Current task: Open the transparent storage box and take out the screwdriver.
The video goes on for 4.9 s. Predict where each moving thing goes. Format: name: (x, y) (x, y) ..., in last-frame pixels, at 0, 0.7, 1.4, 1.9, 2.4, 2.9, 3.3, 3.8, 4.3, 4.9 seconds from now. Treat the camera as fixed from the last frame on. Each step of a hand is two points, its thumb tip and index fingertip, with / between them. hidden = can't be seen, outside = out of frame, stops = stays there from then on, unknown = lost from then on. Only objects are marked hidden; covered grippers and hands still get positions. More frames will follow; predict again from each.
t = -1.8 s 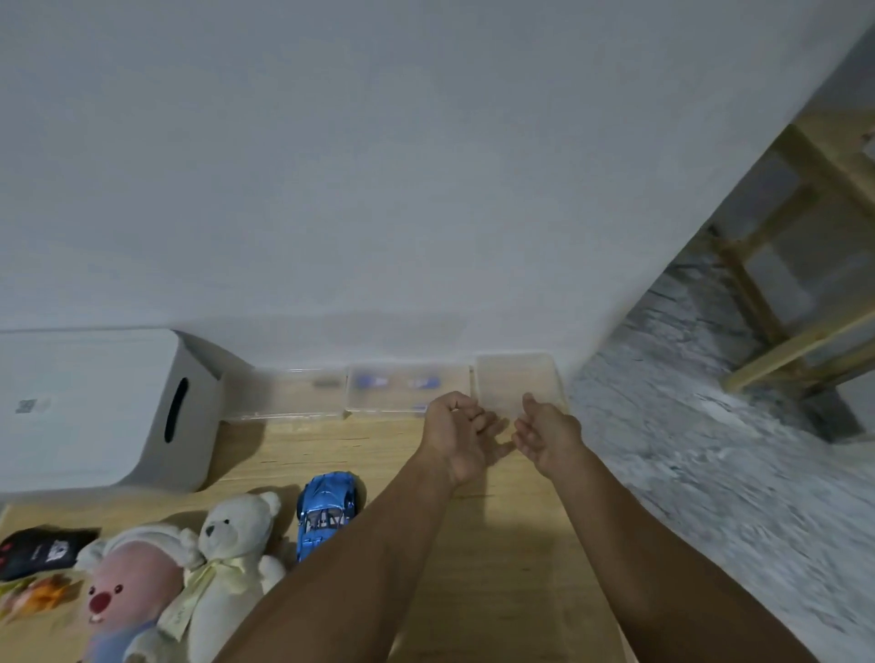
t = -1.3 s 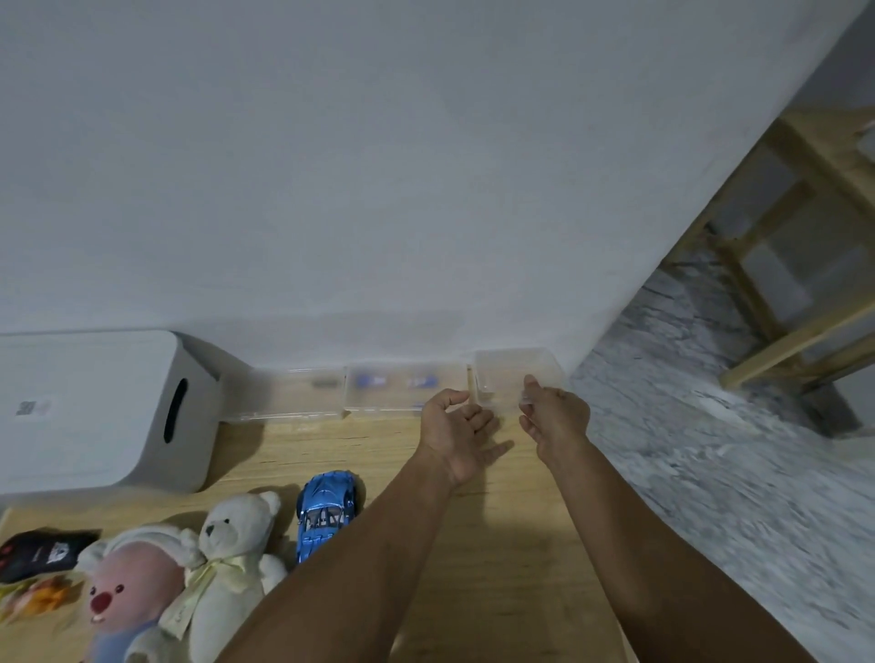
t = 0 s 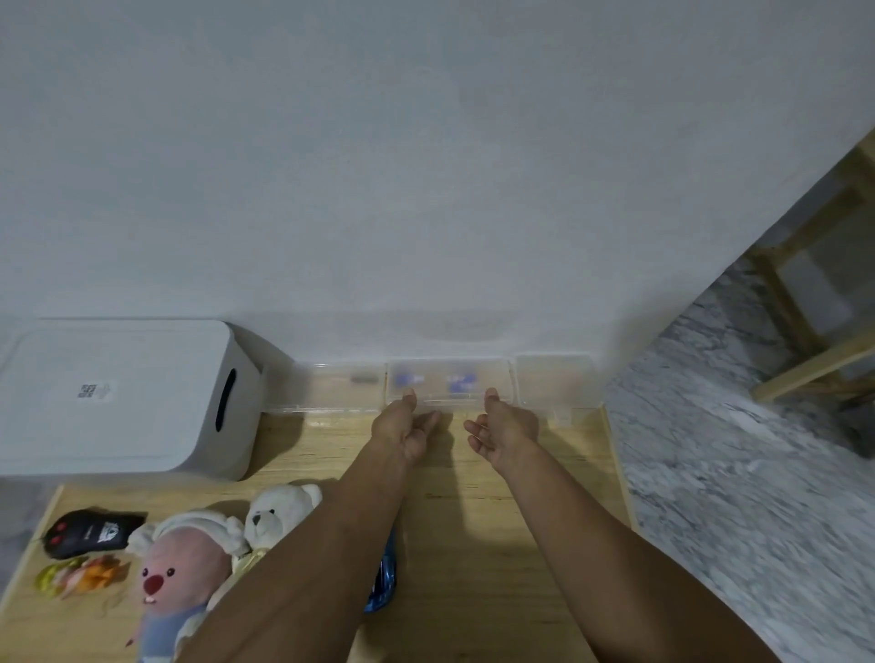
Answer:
small black screwdriver: (360, 379) (360, 379) (360, 379) (360, 379) (360, 379) (360, 379) (360, 379) (360, 379) (352, 386) (342, 394)
left hand: (418, 392)/(421, 400) (366, 395)/(377, 414) (296, 413)/(298, 411) (301, 409)/(306, 406) (294, 402)/(304, 403) (276, 405)/(287, 401) (290, 424)/(298, 398) (294, 439)/(292, 369) (284, 436)/(284, 360) (278, 433)/(286, 378)
right hand: (489, 391)/(482, 407) (474, 400)/(473, 412) (353, 405)/(357, 417) (350, 406)/(349, 414) (348, 401)/(348, 416) (357, 395)/(355, 389) (378, 404)/(362, 389) (365, 415)/(344, 406) (357, 386)/(351, 381) (350, 395)/(342, 389)

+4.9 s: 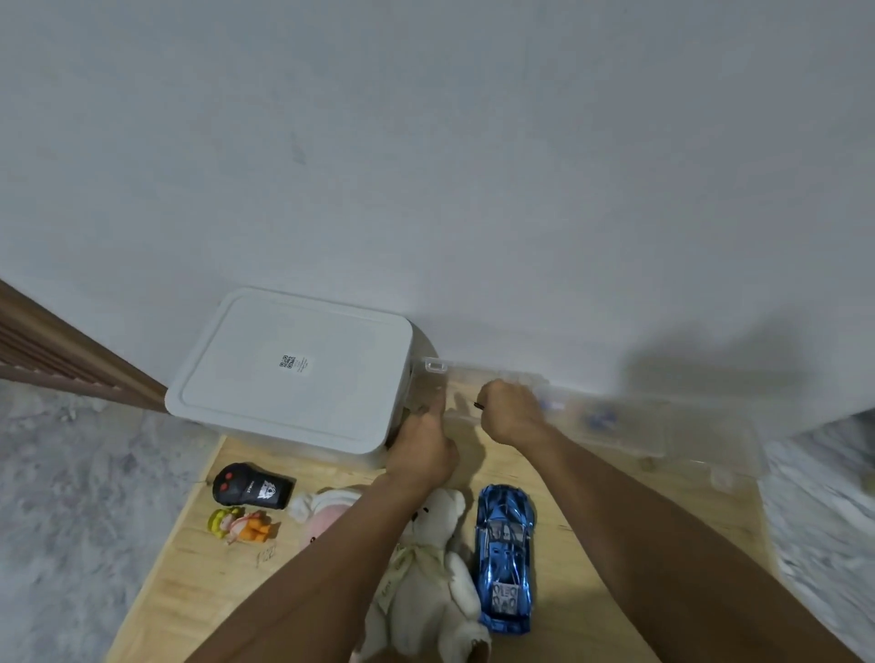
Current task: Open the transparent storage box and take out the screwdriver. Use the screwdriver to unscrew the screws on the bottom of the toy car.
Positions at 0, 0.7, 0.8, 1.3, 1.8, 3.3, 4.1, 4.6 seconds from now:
small black screwdriver: (477, 405) (519, 445) (535, 449) (583, 512) (637, 493) (722, 386) (724, 393) (725, 395)
blue toy car: (505, 556) (505, 556) (505, 556) (520, 556) (543, 546) (639, 450) (654, 459) (657, 463)
left hand: (437, 435)/(446, 383) (474, 486)/(467, 461) (490, 506)/(479, 481) (528, 572)/(488, 507) (570, 561)/(524, 500) (636, 422)/(592, 351) (646, 429)/(603, 354) (647, 431)/(605, 357)
right hand: (498, 410)/(484, 401) (538, 450)/(530, 458) (546, 455)/(538, 466) (584, 517)/(578, 508) (645, 489)/(626, 483) (719, 375)/(741, 360) stops

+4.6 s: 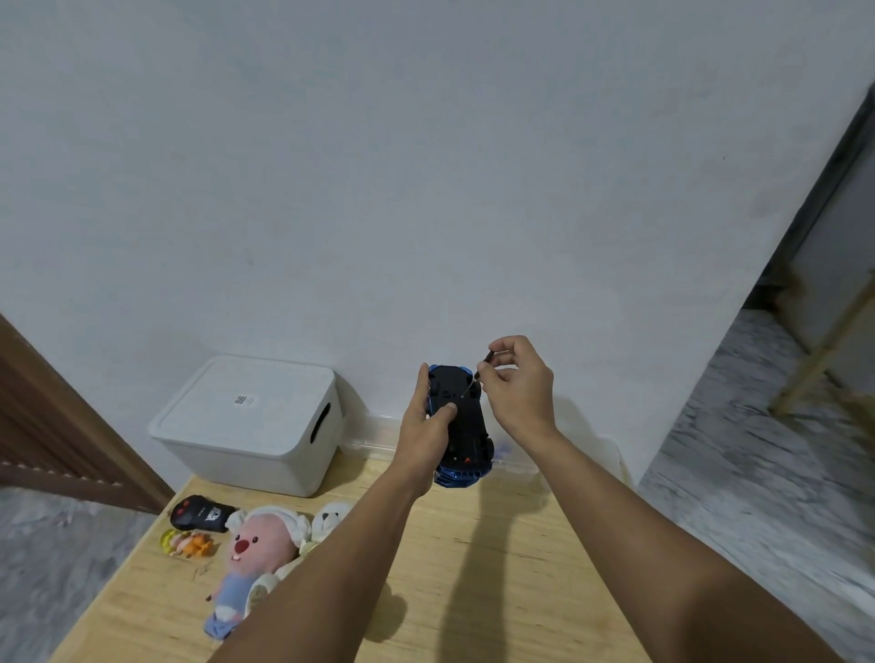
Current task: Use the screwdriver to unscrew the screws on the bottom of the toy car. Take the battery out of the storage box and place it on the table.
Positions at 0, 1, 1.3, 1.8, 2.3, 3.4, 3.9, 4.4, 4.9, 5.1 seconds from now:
clear plastic storage box: (506, 454) (506, 454) (506, 454) (506, 454) (506, 454) (489, 448) stops
small black screwdriver: (481, 369) (473, 401) (466, 463) (463, 532) (475, 547) (484, 554) stops
blue toy car: (458, 425) (440, 460) (424, 503) (419, 546) (421, 546) (418, 553) stops
black battery cover: (461, 427) (443, 459) hidden hidden hidden hidden hidden hidden hidden hidden
left hand: (452, 405)/(427, 361) (444, 450)/(435, 445) (429, 492)/(436, 497) (439, 542)/(394, 520) (443, 550)/(401, 517) (459, 452)/(451, 449) (461, 463)/(448, 433) (444, 450)/(450, 445) (452, 443)/(459, 443) (455, 438)/(460, 437)
right hand: (484, 363)/(490, 351) (475, 400)/(477, 387) (467, 456)/(458, 442) (473, 538)/(463, 536) (473, 538)/(479, 537) (509, 452)/(505, 446) (492, 441)/(489, 440) (494, 453)/(497, 447) (500, 449)/(498, 448) (506, 450)/(495, 442)

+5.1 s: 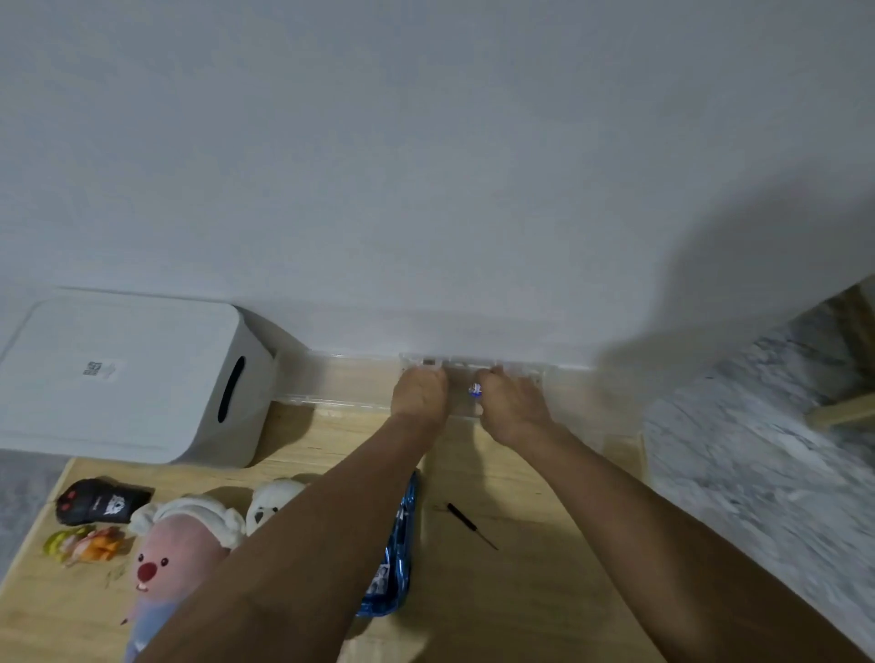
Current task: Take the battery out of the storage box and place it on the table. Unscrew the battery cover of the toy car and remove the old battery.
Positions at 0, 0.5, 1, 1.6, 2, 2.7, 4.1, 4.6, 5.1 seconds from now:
small black screwdriver: (469, 524) (469, 524) (469, 524) (469, 524) (469, 524) (469, 524) hidden (458, 421) (430, 399)
blue toy car: (392, 551) (392, 551) (392, 551) (392, 551) (392, 551) (392, 551) (380, 534) (374, 498) (367, 474)
blue and white battery: hidden hidden (448, 410) (445, 411) (451, 458) (463, 466) (459, 505) stops
pair of blue and white batteries: (476, 391) (476, 402) (488, 416) (476, 427) (492, 452) (501, 464) (511, 543) stops
left hand: (429, 382)/(435, 375) (439, 392)/(440, 379) (443, 406)/(448, 406) (440, 409)/(446, 406) (435, 459)/(451, 456) (446, 460)/(457, 431) (390, 514)/(364, 494) (364, 467)/(393, 447) (362, 455)/(382, 426)
right hand: (496, 398)/(481, 383) (494, 412)/(478, 391) (501, 423)/(486, 408) (489, 429)/(474, 410) (495, 448)/(488, 434) (504, 461)/(503, 440) (480, 500)/(468, 502) (469, 418)/(468, 388) (447, 382)/(440, 358)

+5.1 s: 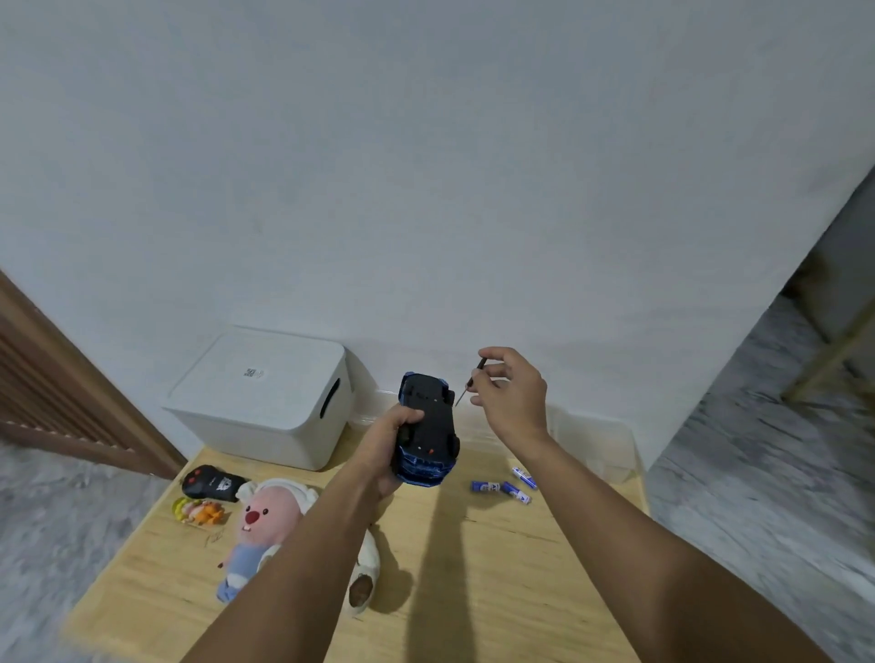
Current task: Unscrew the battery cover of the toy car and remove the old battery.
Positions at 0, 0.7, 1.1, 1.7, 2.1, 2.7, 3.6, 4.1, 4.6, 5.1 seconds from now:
blue toy car: (427, 428) (439, 430) (439, 433) (440, 434) (443, 434) (445, 441) (448, 440) (447, 442) stops
black battery cover: (429, 427) (440, 426) (442, 427) (441, 428) (445, 428) (447, 433) (449, 432) (449, 432) (450, 431) (450, 439)
left hand: (423, 420)/(435, 413) (433, 414)/(422, 373) (435, 415)/(423, 373) (435, 417)/(424, 375) (438, 417)/(425, 375) (438, 421)/(431, 386) (442, 417)/(434, 378) (443, 419)/(432, 380) (444, 417)/(433, 378) (444, 426)/(436, 382)
right hand: (481, 372)/(478, 355) (469, 365)/(467, 349) (467, 369)/(463, 355) (462, 365)/(456, 354) (461, 360)/(455, 350) (467, 361)/(460, 355) (463, 361)/(456, 350) (465, 363)/(457, 352) (475, 356)/(461, 351) (455, 403)/(453, 406)

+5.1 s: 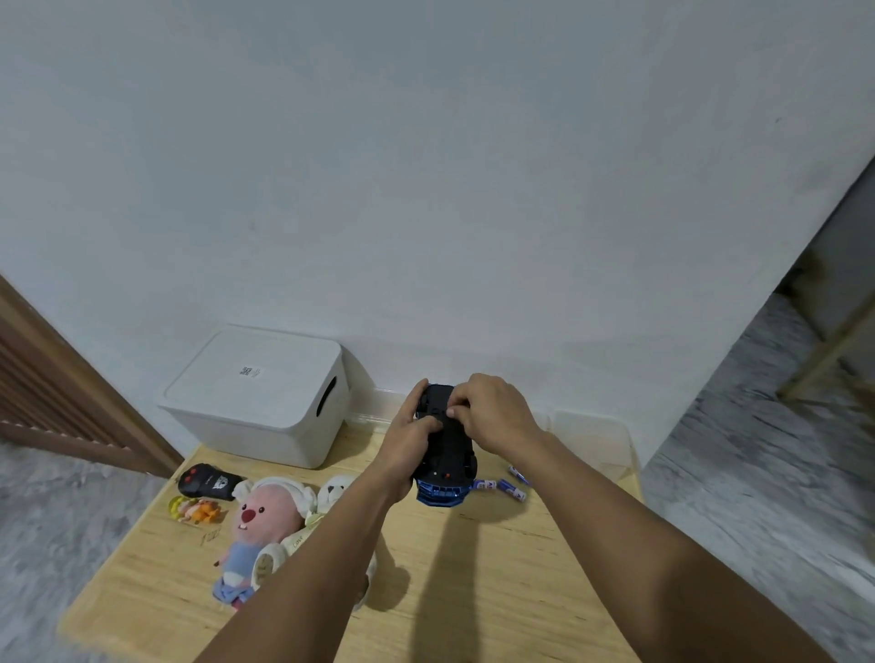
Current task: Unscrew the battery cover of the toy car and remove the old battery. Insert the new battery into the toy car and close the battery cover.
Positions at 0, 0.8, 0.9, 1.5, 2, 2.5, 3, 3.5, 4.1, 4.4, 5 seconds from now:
blue toy car: (444, 446) (429, 506) (428, 511) (433, 511) (441, 514) (442, 510) (437, 507) (407, 491) (395, 480) (396, 477) (405, 461)
black battery cover: (446, 437) (430, 497) (429, 502) (432, 504) (442, 506) (441, 501) (442, 490) (462, 500) (444, 516) stops
left hand: (440, 424)/(432, 381) (417, 483)/(412, 445) (418, 489)/(412, 450) (410, 491)/(410, 452) (423, 494)/(438, 484) (427, 487)/(444, 473) (424, 480)/(440, 477) (398, 481)/(407, 474) (387, 469)/(391, 457) (389, 468)/(397, 458) (401, 467)/(408, 440)
right hand: (451, 402)/(449, 405) (509, 530)/(500, 525) (510, 537)/(501, 529) (516, 529)/(507, 518) (489, 485)/(483, 482) (451, 488)/(440, 474) (452, 485)/(449, 468) (478, 504)/(474, 493) (472, 506)/(460, 509) (435, 466)/(428, 461) (424, 451)/(435, 454)

